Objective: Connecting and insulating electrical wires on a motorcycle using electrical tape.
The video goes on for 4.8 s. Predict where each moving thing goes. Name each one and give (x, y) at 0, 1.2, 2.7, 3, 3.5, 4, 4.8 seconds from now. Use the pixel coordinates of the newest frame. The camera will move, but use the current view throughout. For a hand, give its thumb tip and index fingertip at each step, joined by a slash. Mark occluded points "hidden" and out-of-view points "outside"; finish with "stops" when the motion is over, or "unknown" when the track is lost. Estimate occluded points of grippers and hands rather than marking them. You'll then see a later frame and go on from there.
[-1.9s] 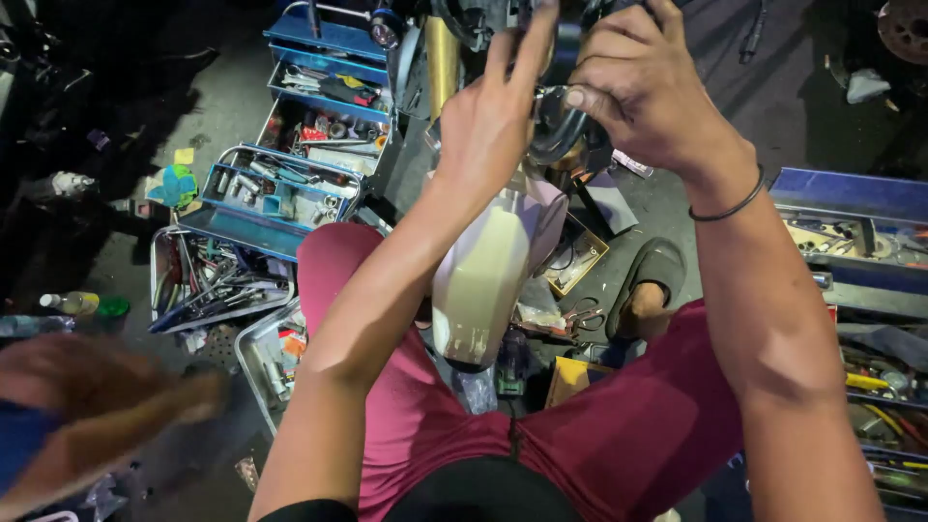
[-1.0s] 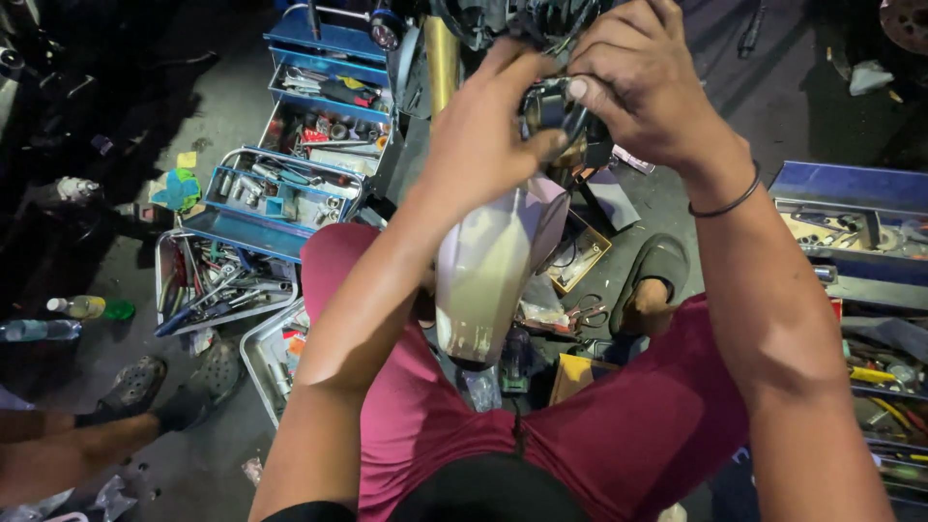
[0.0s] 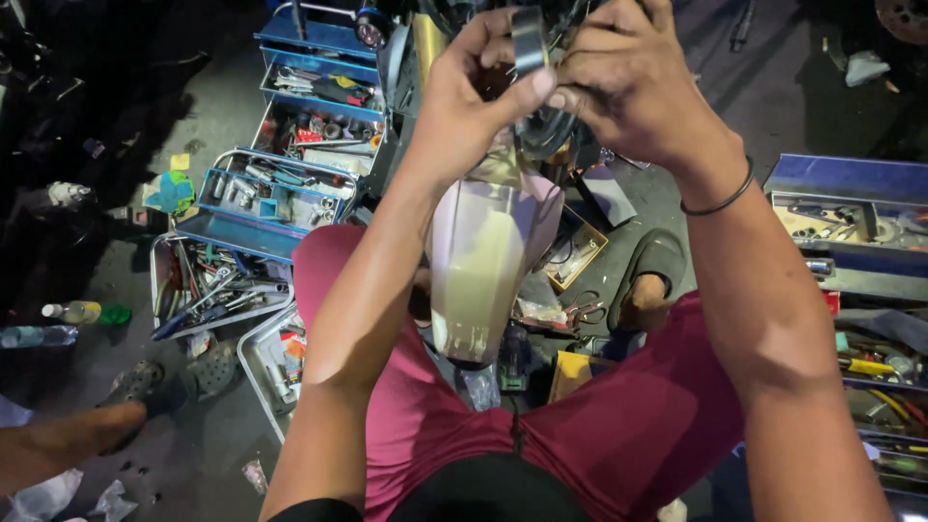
roll of black electrical tape: (529, 41) (526, 35) (536, 57) (543, 86) (565, 144) (544, 113) (508, 60)
colored wire harness with relay block: (548, 99) (541, 102) (535, 108) (519, 115) (527, 116) (543, 109) (492, 138)
left hand: (549, 78)/(535, 22) (556, 56)/(530, 28) (510, 122)/(510, 12) (584, 127)/(547, 39) (559, 148)/(550, 135) (526, 129)/(537, 51) (553, 69)/(535, 33)
right hand: (543, 100)/(560, 89) (545, 93)/(555, 79) (539, 103)/(560, 98) (572, 110)/(577, 101) (548, 94)/(552, 91) (536, 121)/(567, 99) (547, 95)/(579, 94)

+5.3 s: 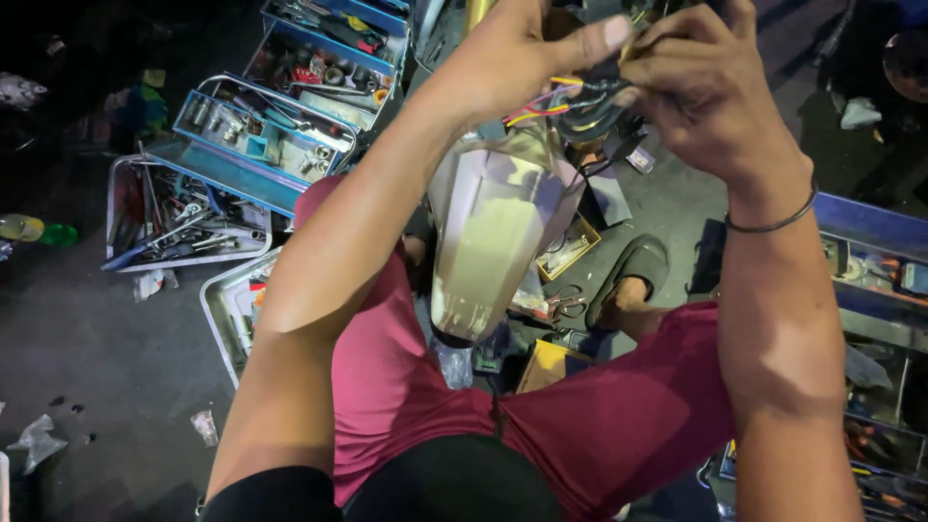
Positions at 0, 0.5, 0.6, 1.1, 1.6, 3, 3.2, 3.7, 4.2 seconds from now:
roll of black electrical tape: (602, 13) (570, 54) (567, 49) (578, 48) (567, 11) hidden outside (615, 9) (598, 91)
colored wire harness with relay block: (548, 104) (574, 113) (573, 112) (562, 98) (549, 56) (531, 55) (525, 65) (559, 44) (558, 36)
left hand: (622, 31)/(622, 1) (583, 75)/(574, 35) (575, 61)/(571, 41) (560, 2)/(554, 26) (548, 90)/(580, 11) outside (600, 1)/outside (617, 41)/(596, 1) (620, 51)/(592, 38)
right hand: (621, 88)/(623, 92) (601, 106)/(608, 101) (600, 105)/(611, 101) (601, 85)/(613, 77) (592, 57)/(602, 51) (596, 59)/(608, 24) (603, 70)/(600, 13) (612, 43)/(627, 42) (630, 47)/(619, 32)

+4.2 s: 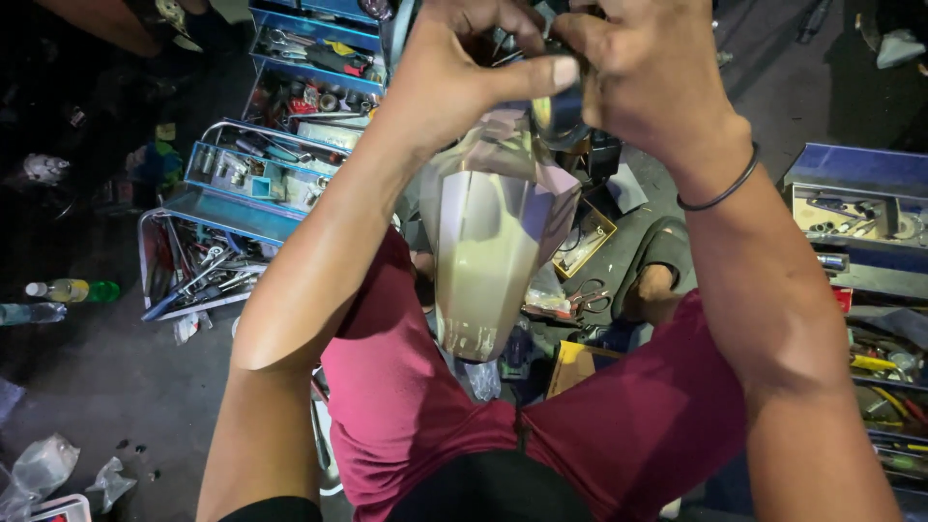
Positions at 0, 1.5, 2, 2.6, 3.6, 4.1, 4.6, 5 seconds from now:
colored wire harness with relay block: (510, 55) (522, 95) (525, 89) (481, 99) (489, 25) (501, 18) (503, 48) (512, 13)
left hand: (568, 70)/(538, 59) (565, 137)/(514, 16) (560, 128)/(508, 36) (448, 172)/(440, 82) outside outside outside outside
right hand: (589, 54)/(575, 41) (580, 51)/(551, 42) (575, 59)/(548, 45) (571, 51)/(531, 34) (581, 50)/(553, 30) (577, 87)/(535, 32) (564, 105)/(552, 12) (579, 92)/outside

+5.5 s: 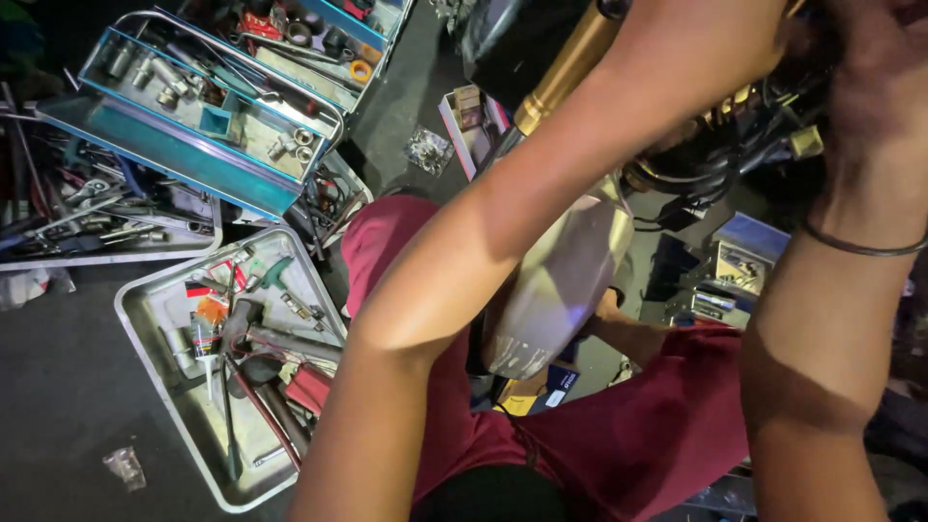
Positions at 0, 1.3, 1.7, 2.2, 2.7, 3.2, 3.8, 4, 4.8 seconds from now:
colored wire harness with relay block: (754, 87) (758, 45) (749, 47) (755, 69) (743, 58) (748, 59) (760, 59) (760, 56) (747, 87)
left hand: (727, 17)/outside (713, 105)/(727, 93) (704, 92)/(716, 79) (715, 149)/(755, 107) (718, 143)/(727, 112) (670, 112)/(664, 108) (718, 72)/(705, 67) (711, 76)/(709, 72) (752, 67)/(709, 9)
right hand: (828, 8)/outside outside/(877, 2) outside (820, 11)/outside outside outside outside/(861, 41) outside/(842, 16) (852, 104)/(866, 48)

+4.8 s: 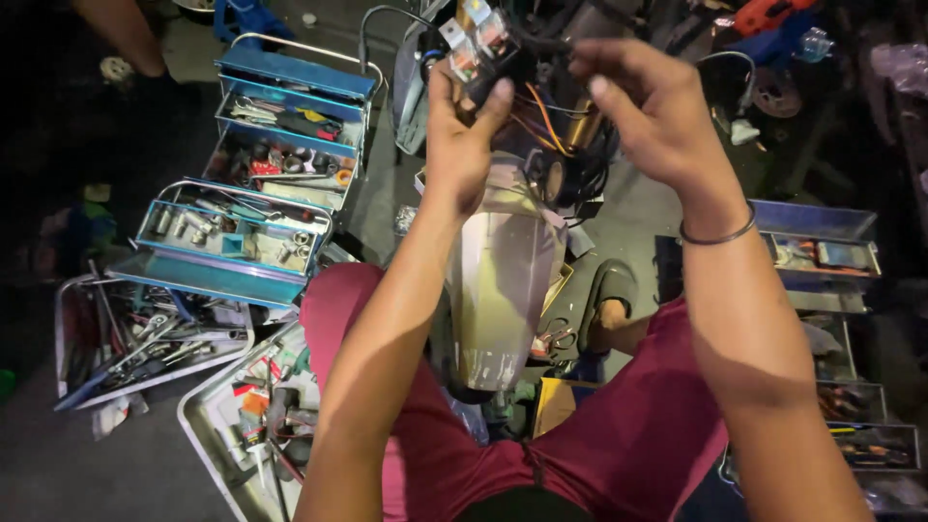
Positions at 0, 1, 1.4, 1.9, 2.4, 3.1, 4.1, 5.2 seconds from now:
colored wire harness with relay block: (522, 99) (511, 96) (523, 104) (528, 115) (523, 122) (503, 127) (506, 148) (551, 156)
left hand: (506, 86)/(476, 60) (499, 89)/(468, 75) (484, 65)/(497, 57) (468, 64)/(478, 53) (456, 78)/(475, 55) (429, 130)/(446, 95) (488, 163)/(427, 139) (529, 165)/(526, 154)
right hand: (595, 86)/(579, 49) (536, 141)/(539, 126) (539, 164)/(546, 132) (668, 126)/(643, 104) (601, 163)/(559, 101) (591, 144)/(548, 84) (547, 194)/(560, 131) (555, 182)/(565, 147)

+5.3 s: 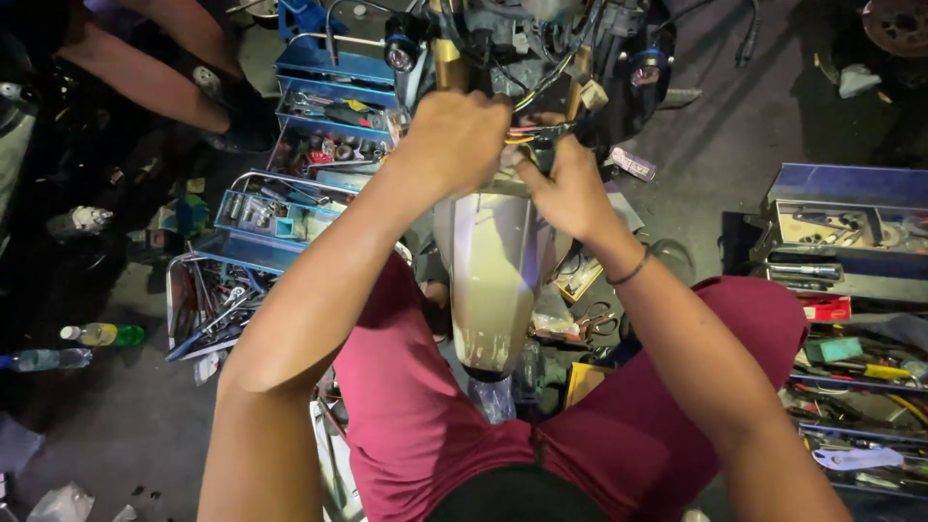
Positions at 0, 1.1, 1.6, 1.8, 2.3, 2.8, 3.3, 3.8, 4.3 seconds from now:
roll of black electrical tape: (536, 158) (510, 142) (492, 143) (488, 136) (490, 60) (518, 100) (512, 147) (511, 146) (492, 144)
colored wire harness with relay block: (519, 133) (520, 112) (508, 113) (507, 112) (508, 109) (495, 121) (506, 122) (502, 114) (500, 117)
left hand: (506, 143)/(488, 135) (490, 121)/(479, 126) (477, 112)/(465, 102) (474, 109)/(470, 103) (476, 111)/(471, 109) (473, 112)/(466, 119) (477, 112)/(479, 107) (471, 110)/(475, 105) (473, 119)/(473, 115)
right hand: (518, 157)/(532, 120) (528, 134)/(503, 131) (495, 118)/(491, 141) (494, 124)/(488, 131) (497, 120)/(511, 134) (565, 82)/(519, 73) (530, 134)/(506, 133) (520, 118)/(513, 148) (493, 122)/(491, 128)

